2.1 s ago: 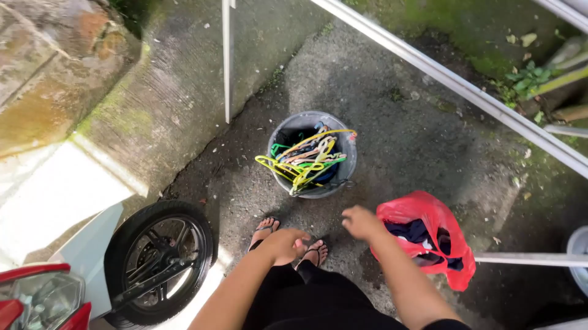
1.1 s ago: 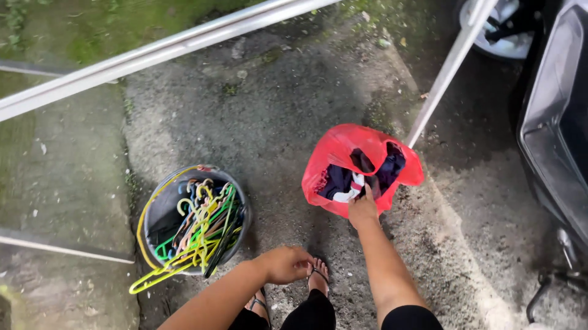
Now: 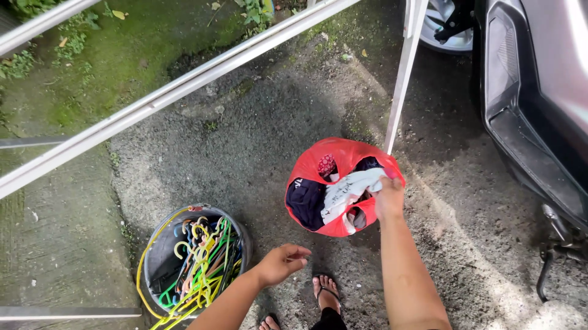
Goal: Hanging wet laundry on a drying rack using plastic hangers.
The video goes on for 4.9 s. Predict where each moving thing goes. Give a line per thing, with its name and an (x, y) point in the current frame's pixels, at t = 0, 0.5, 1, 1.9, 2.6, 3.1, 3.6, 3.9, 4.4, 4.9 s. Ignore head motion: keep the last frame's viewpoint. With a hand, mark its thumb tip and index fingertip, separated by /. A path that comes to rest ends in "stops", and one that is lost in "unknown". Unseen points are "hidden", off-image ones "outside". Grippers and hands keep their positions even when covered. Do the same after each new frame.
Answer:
white T-shirt with pink trim: (349, 192) (358, 175) (301, 201) outside outside outside outside outside outside outside
left hand: (305, 261)/(310, 255) (325, 232)/(323, 211) (333, 250)/(321, 237) outside outside outside outside outside outside outside
right hand: (384, 177)/(388, 175) (402, 166)/(402, 155) (351, 210)/(335, 169) outside outside outside unknown

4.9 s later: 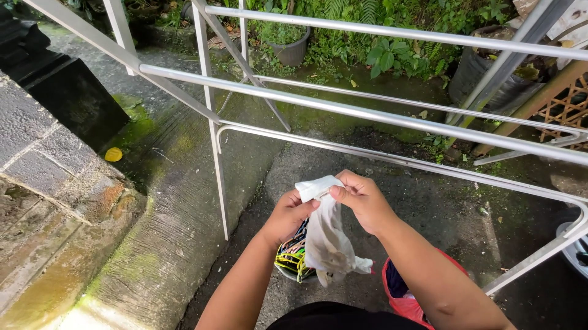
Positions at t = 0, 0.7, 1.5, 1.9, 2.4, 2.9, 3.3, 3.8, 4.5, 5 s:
white T-shirt with pink trim: (326, 229) (329, 208) (355, 196) (365, 205) (342, 188) (338, 200) (337, 186) (338, 192) (330, 190) (329, 191)
left hand: (322, 202)/(324, 192) (317, 184)/(318, 179) (336, 169)/(337, 157) (359, 180)/(360, 170) (359, 185)/(358, 155) (351, 184)/(331, 150) (312, 161)/(304, 141) (329, 173)/(324, 149) (321, 166)/(321, 145) (328, 180)/(327, 162)
right hand: (329, 184)/(337, 197) (364, 155)/(362, 167) (366, 167)/(367, 156) (380, 160)/(396, 139) (358, 163)/(360, 164) (349, 151)/(349, 156) (390, 139)/(383, 146) (372, 147)/(379, 148) (363, 172)/(365, 174) (370, 163)/(370, 154)

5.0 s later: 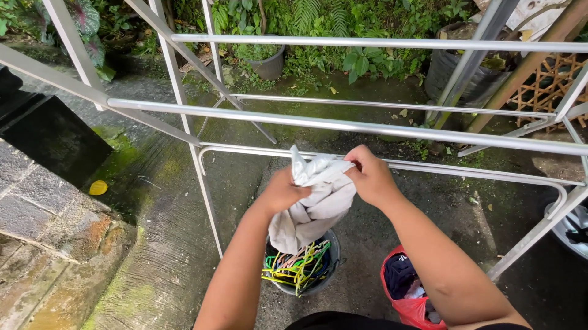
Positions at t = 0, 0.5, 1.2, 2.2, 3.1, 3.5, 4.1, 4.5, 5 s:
white T-shirt with pink trim: (312, 202) (324, 222) (304, 204) (307, 206) (317, 236) (313, 210) (340, 220) (322, 215) (342, 214)
left hand: (310, 191)/(308, 173) (334, 209)/(333, 182) (291, 193)/(293, 169) (285, 214)/(257, 207) (318, 171)/(325, 177) (274, 155)/(279, 160) (326, 192)/(323, 173) (310, 169)/(318, 163) (310, 180)/(318, 160)
right hand: (349, 170)/(348, 161) (344, 164)/(340, 154) (359, 170)/(360, 166) (338, 152)/(348, 149) (339, 208)/(339, 203) (329, 225)/(338, 213) (332, 155)/(326, 161) (351, 170)/(345, 172) (341, 185)/(339, 168)

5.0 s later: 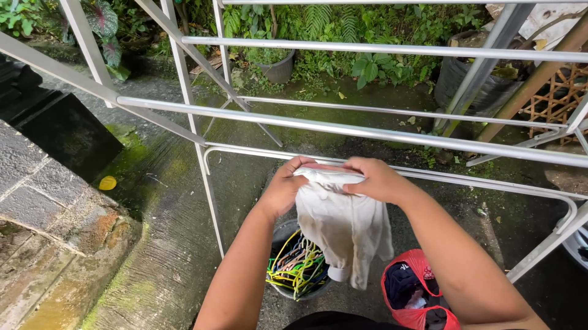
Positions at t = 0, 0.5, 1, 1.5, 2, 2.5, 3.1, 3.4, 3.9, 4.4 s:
white T-shirt with pink trim: (342, 218) (325, 222) (323, 220) (324, 204) (321, 216) (313, 217) (306, 235) (286, 244) (252, 222) (210, 226)
left hand: (311, 182)/(320, 163) (329, 192)/(328, 185) (319, 164)/(332, 167) (308, 164)/(318, 171) (316, 173)/(316, 162) (307, 183)/(307, 161) (262, 182)/(256, 186) (241, 194)/(252, 191) (180, 200)/(181, 201) (155, 189)/(163, 188)
right hand: (341, 189)/(341, 172) (350, 179)/(338, 149) (344, 175)/(339, 171) (374, 152)/(379, 143) (375, 155)/(374, 150) (344, 215)/(340, 207) (341, 211)/(341, 210) (340, 199)/(338, 196) (321, 198)/(323, 195) (322, 233)/(322, 223)

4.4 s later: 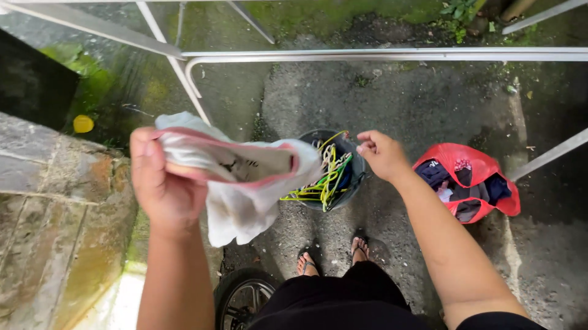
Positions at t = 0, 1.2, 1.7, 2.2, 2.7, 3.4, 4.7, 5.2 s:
white T-shirt with pink trim: (241, 179) (252, 152) (244, 153) (220, 170) (223, 170) (258, 181) (270, 137) (257, 158)
lime-yellow plastic hanger: (308, 193) (308, 193) (308, 193) (309, 171) (318, 141) (419, 296) hidden hidden
left hand: (146, 143)/(158, 139) (200, 153)/(196, 154) (197, 153)/(191, 155) (165, 181)/(161, 183) (172, 156)/(169, 162) (231, 105)/(241, 119) (289, 120)/(246, 62) (270, 147)/(270, 146)
right hand: (362, 149)/(359, 138) (360, 182)/(358, 180) (327, 182)/(330, 187) (308, 194)/(304, 189) (348, 155)/(340, 161) (436, 159)/(414, 147) (357, 113)/(342, 143) (323, 115)/(308, 142)

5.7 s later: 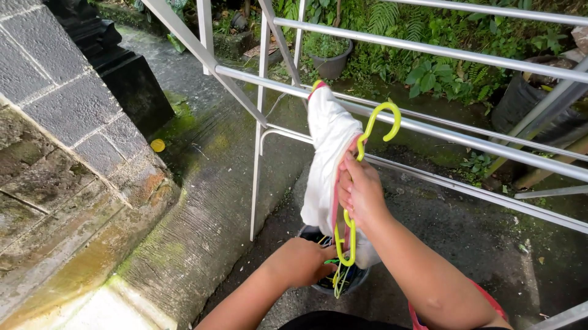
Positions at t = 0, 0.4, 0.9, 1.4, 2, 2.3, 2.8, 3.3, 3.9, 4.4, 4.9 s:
white T-shirt with pink trim: (327, 170) (324, 185) (313, 240) (345, 217) (318, 210) (310, 212) (303, 215) (304, 229) (313, 222) (316, 221) (324, 215)
lime-yellow plastic hanger: (349, 170) (343, 171) (329, 188) (336, 173) (286, 150) (286, 157) (283, 166) (310, 166) (315, 172) (319, 161) (341, 147)
left hand: (333, 269)/(344, 244) (325, 270)/(323, 269) (256, 184)/(266, 182) (296, 204)/(298, 168) (253, 175)/(250, 170) (255, 182)/(251, 179) (252, 188)/(253, 178) (277, 181)/(276, 176) (285, 188)/(286, 178) (269, 188)/(276, 169) (238, 207)/(237, 206)
right hand: (347, 154)/(345, 172) (340, 158)/(337, 146) (331, 198)/(341, 207) (356, 179)/(371, 185) (448, 163)/(432, 179) (409, 177)/(402, 171) (421, 185)/(422, 175) (375, 179)/(368, 165) (381, 165)/(377, 165) (371, 175)/(371, 163) (398, 158)/(398, 146)

